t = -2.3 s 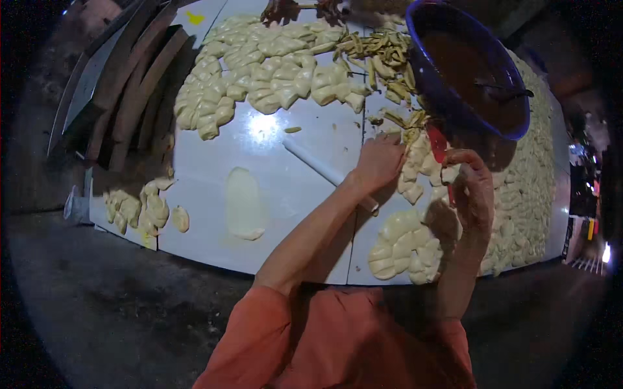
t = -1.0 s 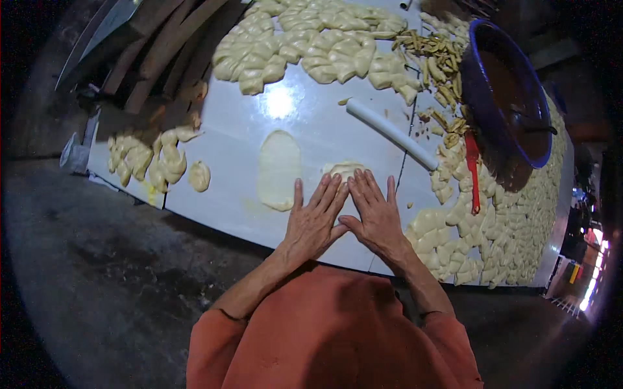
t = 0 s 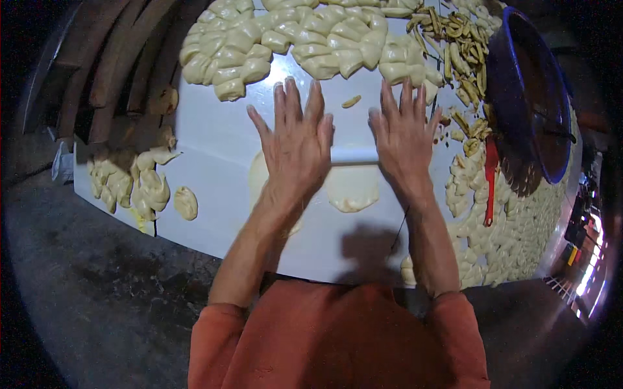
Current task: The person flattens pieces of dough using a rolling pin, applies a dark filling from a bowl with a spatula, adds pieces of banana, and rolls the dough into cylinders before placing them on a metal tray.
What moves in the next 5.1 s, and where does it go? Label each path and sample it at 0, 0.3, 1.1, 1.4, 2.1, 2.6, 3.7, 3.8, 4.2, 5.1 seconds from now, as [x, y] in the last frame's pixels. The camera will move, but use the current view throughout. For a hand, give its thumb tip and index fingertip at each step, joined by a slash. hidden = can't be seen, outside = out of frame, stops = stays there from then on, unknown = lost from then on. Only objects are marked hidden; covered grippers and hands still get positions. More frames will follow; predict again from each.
white rolling pin: [352, 155] [351, 143] [365, 226] [397, 173] [429, 177] stops
red spatula: [491, 175] [491, 175] [491, 175] [491, 175] [486, 179] [543, 186] [539, 153] [536, 155] [394, 204] [411, 205]
left hand: [329, 121]/[311, 86] [339, 105]/[323, 61] [343, 223]/[329, 183] [354, 178]/[335, 133] [349, 192]/[330, 147] [339, 244]/[333, 209] [338, 244]/[336, 218] [337, 245]/[334, 220] [349, 248]/[344, 223] [343, 248]/[336, 221]
right hand: [369, 115]/[385, 84] [367, 146]/[372, 107] [379, 221]/[379, 196] [403, 187]/[418, 160] [474, 183]/[485, 178] [536, 191]/[536, 181] [537, 147]/[529, 140] [535, 154]/[526, 146] [409, 203]/[405, 186] [412, 205]/[408, 194]

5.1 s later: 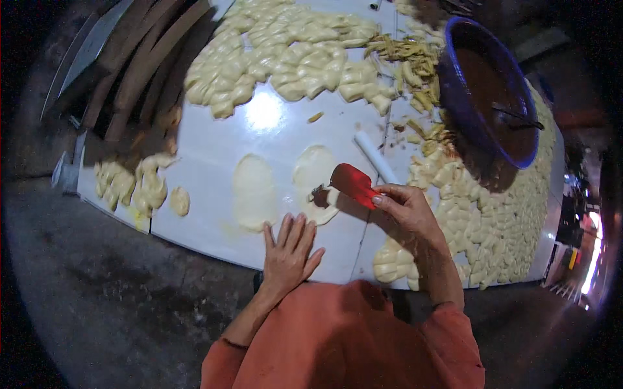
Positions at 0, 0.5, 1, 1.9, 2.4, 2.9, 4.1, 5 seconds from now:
red spatula: [370, 196] [487, 127] [492, 136] [280, 201] [283, 214] [342, 195] [453, 160] [449, 172]
left hand: [319, 252]/[310, 225] [307, 253]/[302, 231] [309, 251]/[304, 228] [276, 254]/[268, 229] [271, 251]/[266, 228] [262, 247]/[262, 231] [255, 252]/[254, 233] [257, 254]/[255, 236]
right hand: [373, 199]/[371, 193] [487, 128]/[490, 126] [491, 135]/[489, 134] [304, 211]/[293, 195] [298, 221]/[299, 209] [352, 196]/[350, 191] [446, 154]/[458, 151] [370, 114]/[375, 111]

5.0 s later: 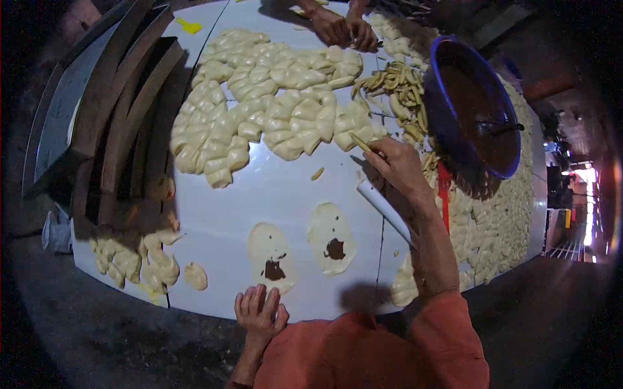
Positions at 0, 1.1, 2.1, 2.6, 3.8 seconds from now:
banana slice: [362, 145] [315, 255] [336, 251] [334, 244] hidden
left hand: [279, 306]/[274, 290] [304, 260]/[298, 254] [318, 279]/[318, 270] [320, 258]/[318, 252] [328, 250]/[325, 242]
right hand: [367, 157]/[370, 152] [328, 254]/[333, 249] [351, 260]/[350, 250] [358, 245]/[356, 239] [347, 245]/[347, 236]

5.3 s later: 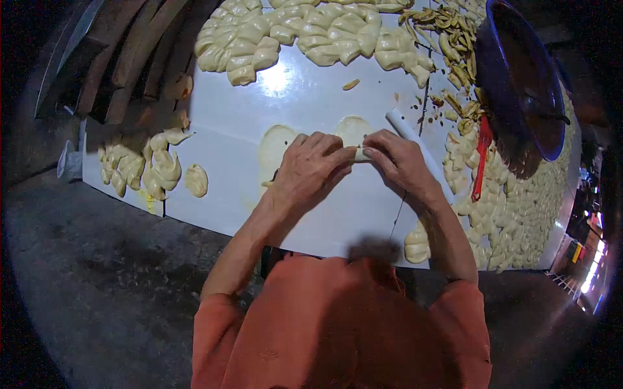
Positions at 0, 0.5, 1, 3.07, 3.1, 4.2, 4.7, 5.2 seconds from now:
piece of dough: [353, 143] [354, 139] [356, 137] [361, 185] stops
left hand: [346, 167]/[347, 155] [337, 160]/[340, 140] [335, 155]/[342, 132] [276, 202]/[272, 191] [274, 197]/[270, 186] [258, 175]/[258, 170] [279, 193]/[277, 177] [284, 188]/[281, 173]
right hand: [367, 153]/[367, 149] [373, 161]/[372, 138] [372, 159]/[372, 135] [310, 209]/[307, 192] [306, 203]/[304, 186] [294, 175]/[297, 168] [305, 190]/[303, 172] [298, 187]/[302, 169]

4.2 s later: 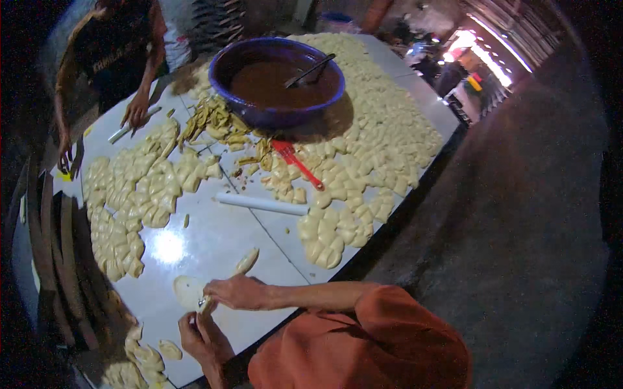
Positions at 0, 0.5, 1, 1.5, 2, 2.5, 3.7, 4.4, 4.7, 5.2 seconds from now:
piece of dough: [193, 296] [193, 296] [194, 295] [191, 295] [190, 292] [191, 288] [185, 283] [180, 277] [182, 276] [240, 254]
left hand: [197, 317]/[195, 314] [218, 316]/[206, 308] [217, 311]/[207, 304] [209, 311]/[200, 304] [205, 310]/[195, 301] [209, 304]/[185, 286] [190, 298]/[181, 287] [181, 288]/[171, 278] [180, 286]/[173, 279] [238, 268]/[231, 259]
right hand: [217, 299]/[215, 293] [227, 300]/[215, 292] [222, 303]/[214, 291] [218, 297]/[211, 288] [212, 291]/[205, 282] [206, 292]/[189, 273] [207, 278]/[188, 274] [191, 274]/[179, 264] [191, 272]/[186, 267] [252, 250]/[244, 241]

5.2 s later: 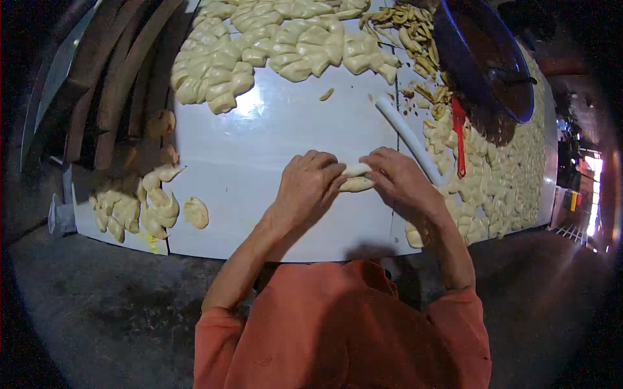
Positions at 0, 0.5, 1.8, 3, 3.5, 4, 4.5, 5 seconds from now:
piece of dough: [356, 184] [356, 184] [51, 89] [90, 67] hidden hidden hidden hidden
piece of dough: [354, 169] [353, 173] [46, 83] [87, 64] hidden hidden hidden hidden
left hand: [342, 180]/[341, 167] [328, 193]/[334, 160] unknown
right hand: [369, 176]/[365, 160] [376, 191]/[373, 154] [43, 108]/[53, 85] [69, 98]/[81, 84] [176, 199]/[177, 193] [185, 267]/[164, 246] [264, 239]/[270, 196] [284, 212]/[309, 174]

